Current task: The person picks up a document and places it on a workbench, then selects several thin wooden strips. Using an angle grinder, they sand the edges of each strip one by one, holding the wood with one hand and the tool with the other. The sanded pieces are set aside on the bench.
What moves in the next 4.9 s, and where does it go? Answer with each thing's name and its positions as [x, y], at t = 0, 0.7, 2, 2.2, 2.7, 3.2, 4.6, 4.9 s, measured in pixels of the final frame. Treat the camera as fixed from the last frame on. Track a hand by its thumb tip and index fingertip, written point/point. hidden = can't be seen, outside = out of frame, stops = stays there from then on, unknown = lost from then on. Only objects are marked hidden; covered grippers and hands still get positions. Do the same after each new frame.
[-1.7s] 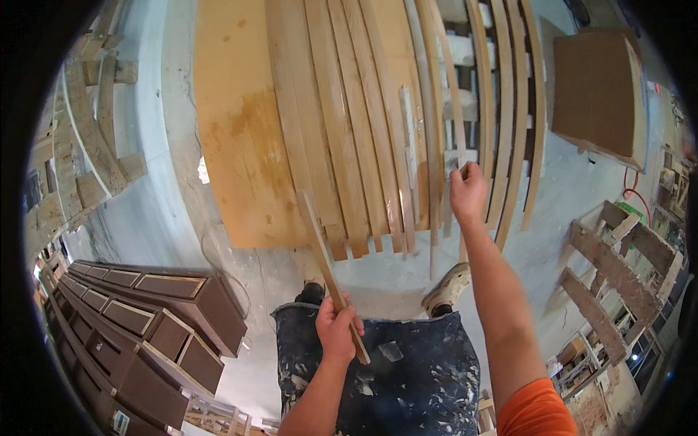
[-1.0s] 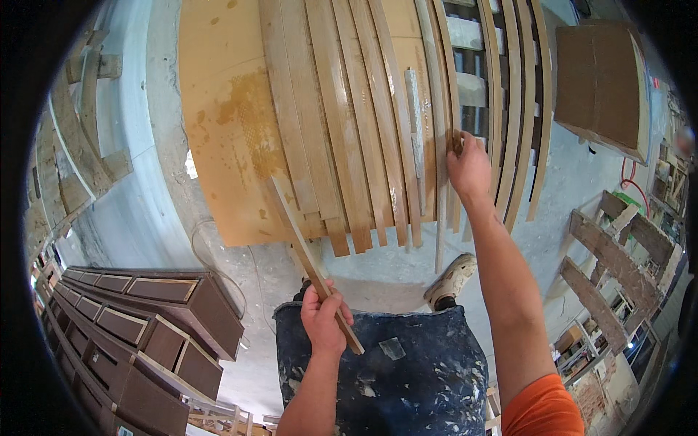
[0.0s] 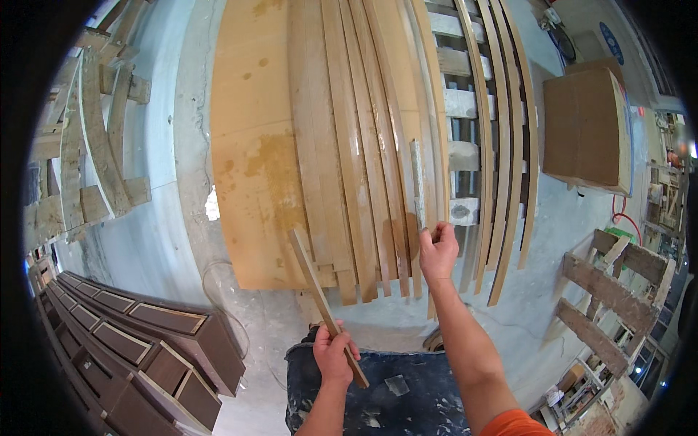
bundle of long wooden strips: [364, 147] [364, 147] [367, 171] [366, 171] [362, 167] [359, 170] [375, 176] [425, 207]
long thin wooden strip: [441, 125] [433, 161] stops
long brown wooden strip: [401, 142] [406, 162] [397, 172] stops
left hand: [345, 333]/[341, 322] [339, 333]/[336, 323] [338, 332]/[335, 322] [338, 332]/[335, 322] [337, 332]/[334, 322] [335, 333]/[331, 322] [338, 329]/[334, 318] [339, 320]/[335, 308]
right hand: [426, 229]/[434, 227] [411, 216]/[421, 211] [376, 220]/[393, 208] [374, 221]/[391, 208] [353, 228]/[383, 211] [356, 224]/[382, 213] [376, 261]/[377, 246] [430, 300]/[431, 283]

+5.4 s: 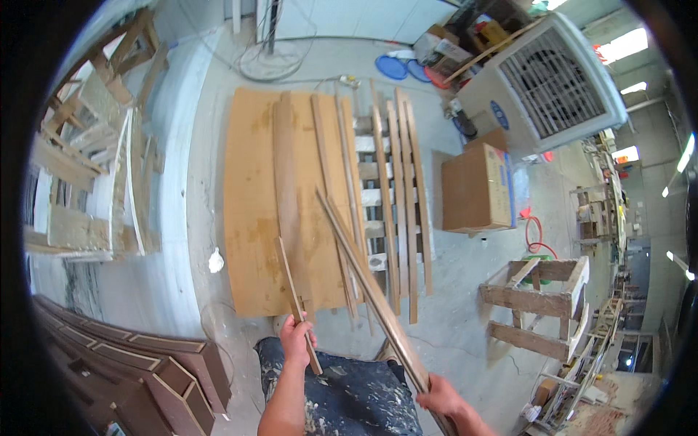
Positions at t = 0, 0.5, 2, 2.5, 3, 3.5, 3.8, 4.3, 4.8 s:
short wooden strip: [297, 310] [312, 344] [574, 389] [581, 385] [587, 391] [588, 384] [588, 382] [583, 384] [576, 390]
bundle of long wooden strips: [377, 305] [434, 412] [544, 419] [557, 412] [563, 409] [569, 406] [571, 404] [569, 395] [567, 389]
left hand: [309, 322]/[305, 314] [319, 356]/[317, 337] [570, 394]/[570, 392] [579, 389]/[578, 387] [586, 393]/[585, 393] [586, 387]/[586, 386] [586, 385]/[585, 384] [583, 388]/[582, 386] [578, 389]/[577, 389]
right hand: [417, 398]/[420, 391] outside outside outside [558, 433]/[556, 431] [564, 431]/[562, 430] [565, 430]/[564, 429] [569, 413]/[568, 411] [568, 407]/[568, 405]

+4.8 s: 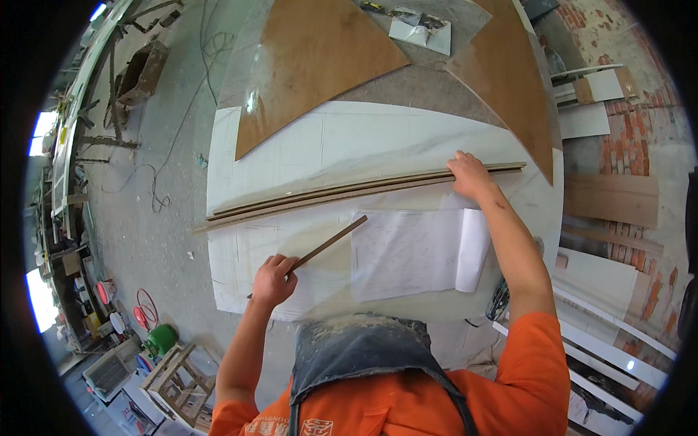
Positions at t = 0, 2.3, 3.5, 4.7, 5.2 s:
short wooden strip: [308, 257] [387, 256] [348, 241] [320, 274] [320, 274]
bundle of long wooden strips: [360, 190] [352, 159] stops
white paper document: [419, 253] [572, 213] [540, 273] [510, 339] [510, 339]
angle grinder: [499, 299] [499, 299] [499, 299] [373, 365] [345, 381]
left hand: [290, 273]/[297, 261] [332, 267]/[338, 251] [296, 259]/[297, 243] [333, 420]/[350, 382] [283, 399]/[307, 377]
right hand: [461, 177]/[453, 171] [569, 267]/[567, 254] [511, 289]/[518, 286] [401, 380]/[367, 345] [385, 394]/[372, 372]

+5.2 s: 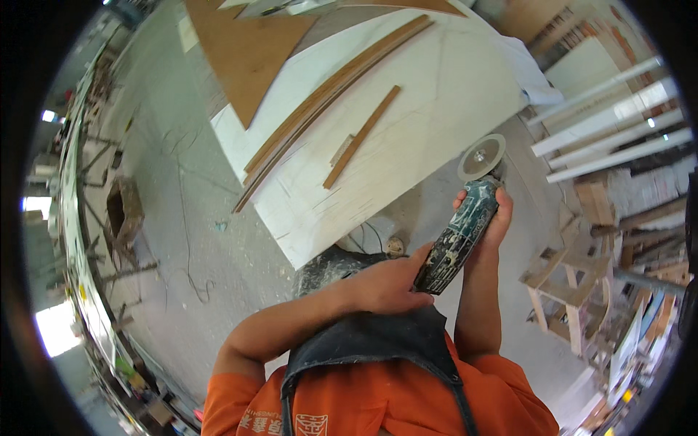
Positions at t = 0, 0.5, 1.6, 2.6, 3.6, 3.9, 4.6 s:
short wooden strip: [361, 135] [374, 123] [373, 193] stops
angle grinder: [464, 223] [399, 315] [326, 288] [327, 283] stops
left hand: [425, 294]/[427, 248] [332, 177]/[345, 179] [364, 231]/[377, 230] stops
right hand: [502, 188]/[473, 184] [442, 304]/[423, 283] [352, 290]/[358, 277] [352, 284]/[358, 274] stops

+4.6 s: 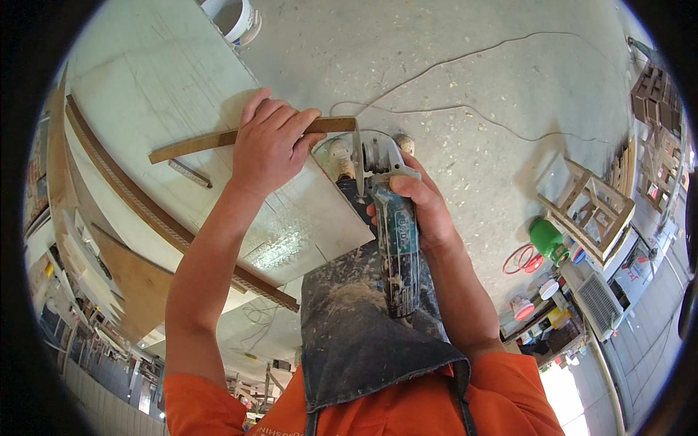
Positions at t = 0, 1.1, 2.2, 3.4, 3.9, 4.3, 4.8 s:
short wooden strip: [246, 134] [249, 135] hidden [254, 135] [258, 150] [259, 191] [294, 190]
angle grinder: [395, 223] [380, 207] [388, 189] [388, 189] [497, 192] [521, 107] [505, 114]
right hand: [399, 178]/[384, 149] [382, 159]/[375, 139] [377, 186]/[406, 139] [377, 177]/[404, 138] [511, 149]/[508, 115] [519, 57]/[485, 40] [470, 62]/[432, 71]

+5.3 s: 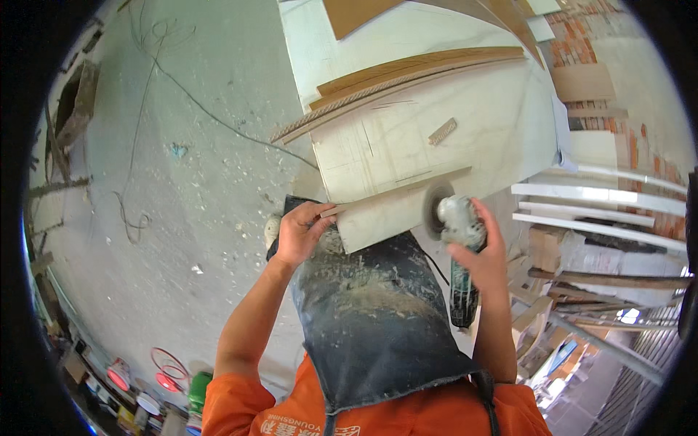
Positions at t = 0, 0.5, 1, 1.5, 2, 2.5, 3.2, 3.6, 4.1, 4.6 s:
angle grinder: [461, 242] [381, 241] [368, 243] [459, 227] [378, 238] [404, 233] [474, 234] [402, 235] [377, 244] [469, 225]
left hand: [333, 220]/[332, 205] [348, 218]/[346, 203] [345, 216]/[346, 203] [344, 220]/[344, 208] [347, 220]/[349, 206] [343, 222]/[344, 210] [336, 224]/[334, 213] [338, 226]/[338, 209] [335, 225]/[339, 211] [325, 228]/[329, 215]
right hand: [452, 248]/[471, 205] [386, 267]/[381, 214] [375, 269]/[367, 216] [451, 236]/[468, 195] [382, 266]/[380, 209] [404, 259]/[411, 207] [463, 237]/[485, 205] [402, 261]/[406, 209] [384, 271]/[381, 218] [460, 231]/[479, 193]

